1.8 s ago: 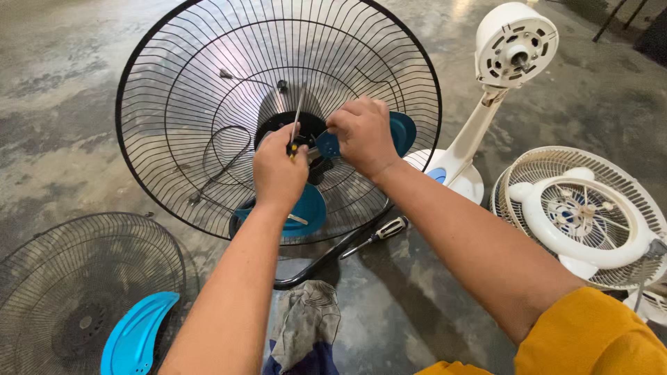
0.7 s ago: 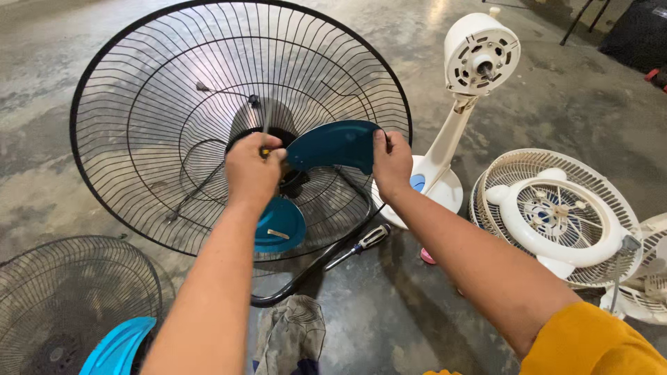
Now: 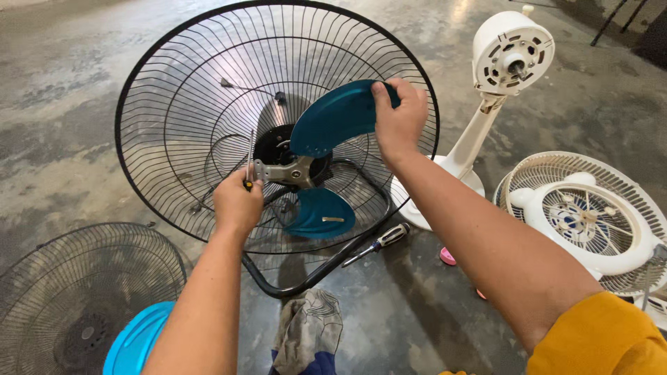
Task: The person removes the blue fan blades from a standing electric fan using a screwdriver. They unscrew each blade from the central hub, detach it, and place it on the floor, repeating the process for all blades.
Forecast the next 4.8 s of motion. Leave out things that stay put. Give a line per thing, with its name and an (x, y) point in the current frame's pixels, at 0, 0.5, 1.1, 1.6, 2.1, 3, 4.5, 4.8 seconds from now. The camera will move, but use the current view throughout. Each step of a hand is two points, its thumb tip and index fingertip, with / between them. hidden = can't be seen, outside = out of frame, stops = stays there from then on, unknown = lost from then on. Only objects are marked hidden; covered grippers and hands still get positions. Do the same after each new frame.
yellow and black screwdriver: (249, 176) (255, 137) (247, 120) (197, 143) (190, 165) (283, 157) (193, 172) (242, 152)
blue fan blade: (336, 117) (316, 110) (308, 104) (256, 103) (230, 110) (253, 103) (234, 113) (238, 104)
blue fan blade with sticker: (321, 214) (331, 213) (339, 211) (340, 184) (397, 168) (392, 173) (390, 154) (391, 157)
left hand: (259, 180)/(255, 168) (270, 132)/(257, 111) (260, 118)/(254, 113) (221, 137)/(215, 140) (213, 157)/(207, 161) (292, 163)/(287, 152) (213, 152)/(175, 155) (250, 154)/(231, 146)
right hand: (376, 85)/(386, 83) (351, 77)/(354, 58) (352, 119)/(387, 75) (328, 173)/(338, 163) (326, 162)/(340, 160) (334, 160)/(341, 162) (333, 150)/(329, 152) (330, 152)/(329, 150)

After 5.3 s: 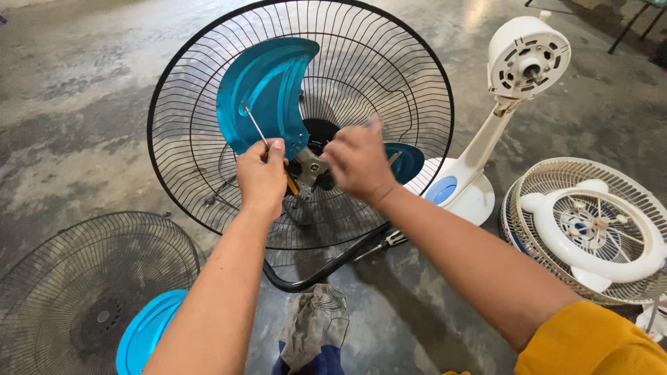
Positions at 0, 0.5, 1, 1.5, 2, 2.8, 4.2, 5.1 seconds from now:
yellow and black screwdriver: (271, 151) (284, 148) (313, 144) (323, 158) (321, 154) (325, 150) (322, 145) (312, 146)
blue fan blade: (261, 96) (261, 96) (234, 108) (233, 116) (238, 117) (238, 115) (235, 117) (229, 119)
blue fan blade with sticker: (399, 164) (399, 164) (387, 146) (382, 135) (375, 126) stops
three-armed metal fan hub: (314, 167) (310, 166) (306, 164) (309, 164) (291, 162) stops
left hand: (280, 142)/(284, 146) (261, 130)/(260, 142) (235, 150)/(199, 151) (240, 159)/(219, 167) (245, 159)/(224, 163) (246, 158)/(224, 158) (243, 163)/(221, 162) (213, 149)/(221, 147)
right hand: (325, 158)/(331, 154) (304, 178)/(301, 158) (317, 163)/(325, 155) (326, 167)/(342, 167) (326, 165)/(343, 168) (332, 155)/(336, 164) (337, 161)/(334, 147) (314, 144)/(329, 154)

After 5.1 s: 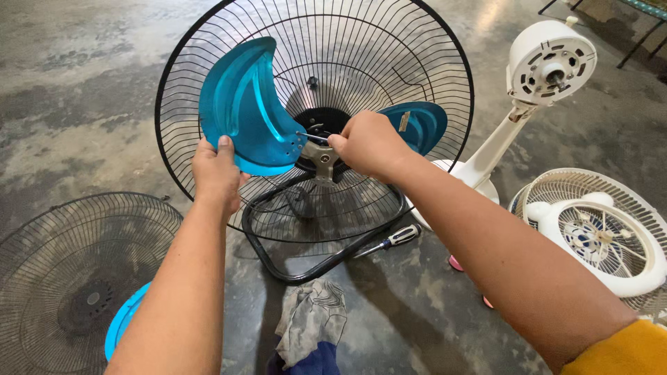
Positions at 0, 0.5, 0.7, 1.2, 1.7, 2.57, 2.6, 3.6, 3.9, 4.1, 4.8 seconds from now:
yellow and black screwdriver: (328, 141) (317, 139) (315, 139) (335, 143) (327, 144) (308, 136) (308, 136) (317, 132) (304, 135) (297, 138) (291, 154)
blue fan blade: (245, 107) (248, 107) (246, 108) (249, 110) (249, 108) (249, 106) (248, 106) (280, 78) (280, 77) (271, 82) (260, 90)
blue fan blade with sticker: (412, 125) (412, 125) (412, 125) (412, 125) (412, 125) (412, 125) (412, 125) (412, 125) (412, 125) (425, 159) (429, 163)
left hand: (225, 136)/(232, 135) (231, 135)/(234, 136) (230, 135)/(234, 132) (238, 144)/(238, 140) (239, 142)/(238, 137) (238, 140)/(238, 131) (238, 140)/(238, 130) (312, 147)/(299, 145) (302, 154)/(289, 164) (295, 153)/(282, 167) (291, 167)/(281, 155)
right hand: (331, 139)/(344, 151) (336, 158)/(335, 152) (331, 158)/(333, 153) (341, 138)/(345, 150) (335, 152)/(335, 152) (317, 160)/(318, 154) (318, 162)/(319, 155) (311, 137)/(314, 136) (310, 139)/(314, 128) (354, 154)/(366, 117) (353, 146)/(370, 144)

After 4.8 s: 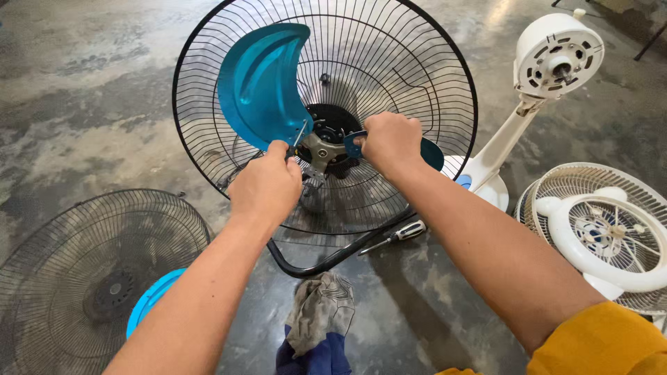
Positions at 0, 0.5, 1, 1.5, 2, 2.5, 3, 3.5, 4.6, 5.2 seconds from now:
yellow and black screwdriver: (293, 149) (294, 149) (297, 140) (301, 134) (292, 141) stops
left hand: (292, 161)/(283, 150) (293, 160)/(284, 157) (292, 163)/(288, 148) (297, 153)/(290, 153) (292, 152)/(270, 140) (288, 147)/(292, 163) (293, 157)/(273, 142) (288, 142)/(279, 149) (295, 157)/(271, 142) (306, 154)/(275, 139)

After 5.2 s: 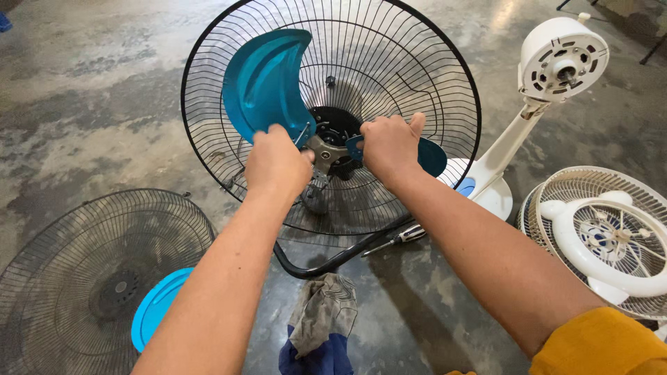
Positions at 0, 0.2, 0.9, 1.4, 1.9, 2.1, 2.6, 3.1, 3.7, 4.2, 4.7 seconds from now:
yellow and black screwdriver: (297, 142) (298, 141) (297, 147) (300, 147) (300, 144) (304, 142) (307, 128) (305, 139) (306, 139) (305, 145) (306, 146)
left hand: (308, 156)/(278, 141) (298, 157)/(276, 138) (297, 158)/(278, 148) (312, 150)/(282, 148) (294, 146)/(284, 158) (301, 142)/(291, 156) (295, 144)/(290, 141) (312, 161)/(286, 138) (313, 149)/(287, 146) (298, 181)/(294, 174) (301, 158)/(300, 174)

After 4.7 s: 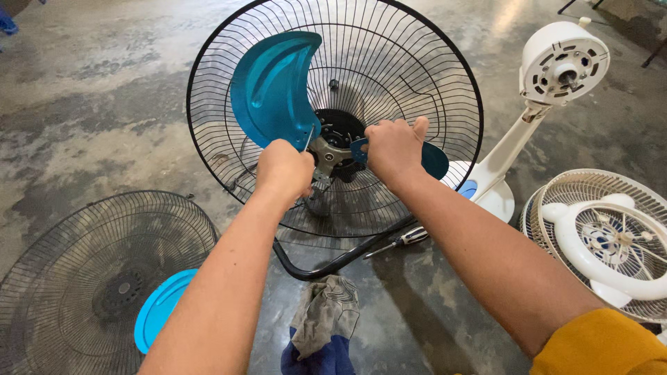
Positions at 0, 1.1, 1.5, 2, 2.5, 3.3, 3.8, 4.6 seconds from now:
yellow and black screwdriver: (306, 148) (232, 135) (240, 147) (248, 156) stops
blue fan blade: (274, 90) (274, 98) (273, 107) stops
blue fan blade with sticker: (431, 159) (435, 145) (432, 129) (423, 117) stops
left hand: (302, 160)/(300, 176) (253, 138)/(243, 139) (256, 149)/(246, 149) (263, 159)/(256, 158) (265, 160)/(256, 163) (266, 159)/(255, 160) (264, 160)/(254, 164) (263, 161)/(254, 155)
right hand: (369, 146)/(372, 149) (376, 143)/(382, 140) (352, 140)/(354, 130) (321, 138)/(329, 138) stops

